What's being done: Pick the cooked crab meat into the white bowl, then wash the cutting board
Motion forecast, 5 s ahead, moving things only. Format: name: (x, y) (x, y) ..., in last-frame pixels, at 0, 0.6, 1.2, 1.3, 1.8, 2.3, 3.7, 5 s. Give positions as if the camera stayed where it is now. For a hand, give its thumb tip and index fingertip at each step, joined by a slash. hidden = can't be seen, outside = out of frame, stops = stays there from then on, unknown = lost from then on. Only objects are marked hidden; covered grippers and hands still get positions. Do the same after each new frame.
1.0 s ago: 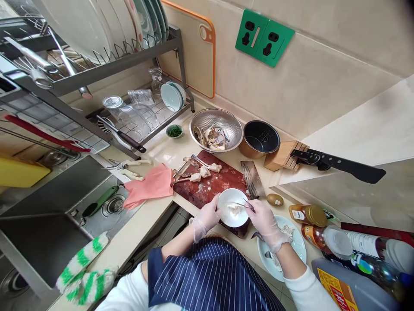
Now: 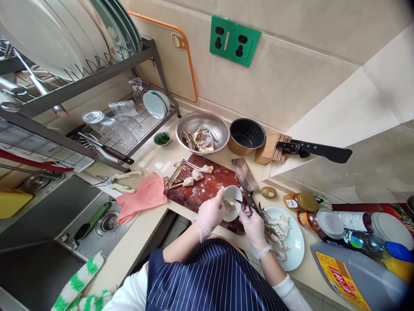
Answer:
small white bowl: (231, 203) (232, 204) (236, 200) (235, 198) (233, 198) (227, 198) hidden (223, 200)
crab piece with purple claw: (238, 205) (245, 205) (243, 206) (245, 208) (250, 211) (244, 208) (241, 203) (246, 207)
left hand: (222, 207)/(222, 188) (218, 209)/(220, 188) (220, 205)/(225, 183) (221, 205)/(226, 182) (221, 201)/(222, 180) (215, 201)/(216, 181) unknown
right hand: (240, 209)/(242, 214) (247, 213)/(248, 216) (249, 211)/(247, 210) (249, 211)/(246, 210) (245, 213)/(241, 212) (240, 208)/(238, 211) (241, 206)/(240, 205) (241, 207)/(239, 208)

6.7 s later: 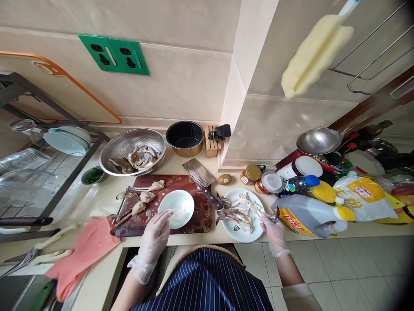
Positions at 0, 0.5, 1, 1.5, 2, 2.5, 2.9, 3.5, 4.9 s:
small white bowl: (177, 209) (177, 209) (177, 209) (177, 209) (177, 209) (177, 209) (177, 209) (178, 208) (182, 198)
crab piece with long leg: (135, 210) (135, 210) (137, 210) (141, 210) (186, 211) (189, 211) (190, 215) (184, 203) (179, 208)
left hand: (168, 221)/(174, 212) (167, 224)/(175, 214) (132, 213)/(133, 210) (139, 217)/(142, 216) (177, 231)/(182, 212) (173, 239)/(180, 223) (156, 225)/(153, 215) (167, 217)/(161, 200) (169, 211)/(162, 193)

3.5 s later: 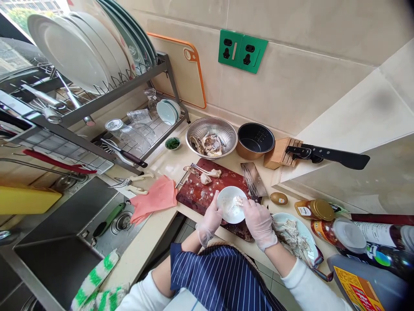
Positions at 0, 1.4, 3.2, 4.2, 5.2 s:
small white bowl: (232, 205) (245, 200) (237, 197) (233, 199) (233, 200)
left hand: (222, 207)/(219, 189) (230, 205)/(230, 185) (225, 204)/(225, 181) (223, 202)/(218, 183) (222, 204)/(221, 184)
right hand: (246, 204)/(243, 202) (243, 213)/(239, 205) (241, 211)/(236, 205) (247, 199)/(246, 188) (240, 215)/(235, 212)

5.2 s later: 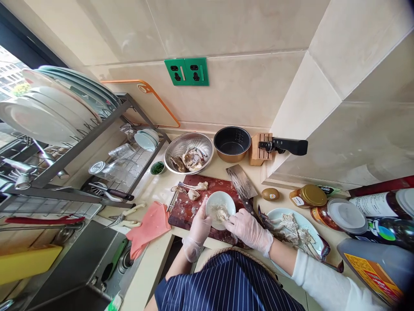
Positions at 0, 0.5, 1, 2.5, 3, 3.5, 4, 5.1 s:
small white bowl: (221, 210) (225, 218) (222, 218) (219, 214) stops
crab piece with long leg: (223, 216) (226, 217) (226, 224) (275, 240) (312, 260) (294, 246) stops
crab piece with thin leg: (192, 194) (192, 194) (192, 194) (192, 194) (192, 194) (192, 194) (191, 195) (211, 218)
left hand: (209, 218)/(207, 196) (213, 224)/(211, 202) (210, 219)/(213, 199) (224, 238)/(229, 224) (219, 232)/(222, 221) (182, 200)/(186, 192) (184, 200)/(186, 199) (209, 231)/(212, 227)
right hand: (229, 224)/(225, 222) (232, 207)/(234, 214) (237, 219)/(236, 224) (284, 245)/(281, 245) (319, 252)/(318, 253) unknown

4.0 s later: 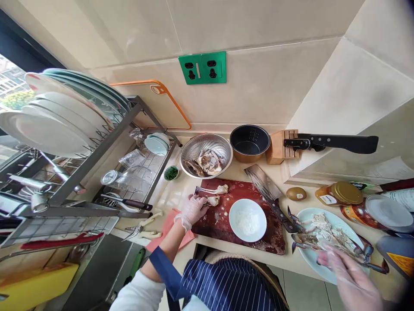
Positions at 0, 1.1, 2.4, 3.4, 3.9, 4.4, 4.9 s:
small white bowl: (248, 220) (248, 220) (266, 221) (264, 226) (269, 225) (268, 222) (267, 222)
crab piece with thin leg: (212, 200) (245, 226) hidden (258, 224) (265, 216) (261, 208) (258, 205)
left hand: (205, 206)/(206, 205) (245, 240)/(245, 235) (256, 234)/(249, 209) (257, 235)/(241, 205) (259, 233)/(241, 202) (257, 227)/(236, 199) (254, 227)/(236, 198)
right hand: (327, 254)/(324, 245) (237, 236)/(232, 232) (266, 230)/(266, 231) (265, 228)/(260, 231) (274, 224)/(267, 223) (269, 213)/(265, 208) (269, 212)/(264, 205)

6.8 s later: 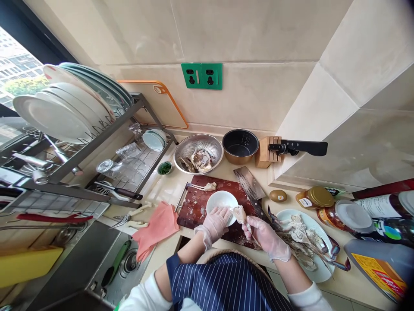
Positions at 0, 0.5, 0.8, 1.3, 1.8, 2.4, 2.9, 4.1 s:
crab piece with thin leg: (241, 216) (240, 211) (238, 209) (234, 213) (227, 208) (224, 212) (223, 206) (307, 247)
right hand: (245, 217)/(244, 222) (243, 213)/(241, 217) (241, 212)/(238, 215) (232, 209)/(229, 212) (228, 208)/(228, 212) (226, 206)/(226, 211) (226, 208)/(225, 208) (308, 257)/(304, 254)

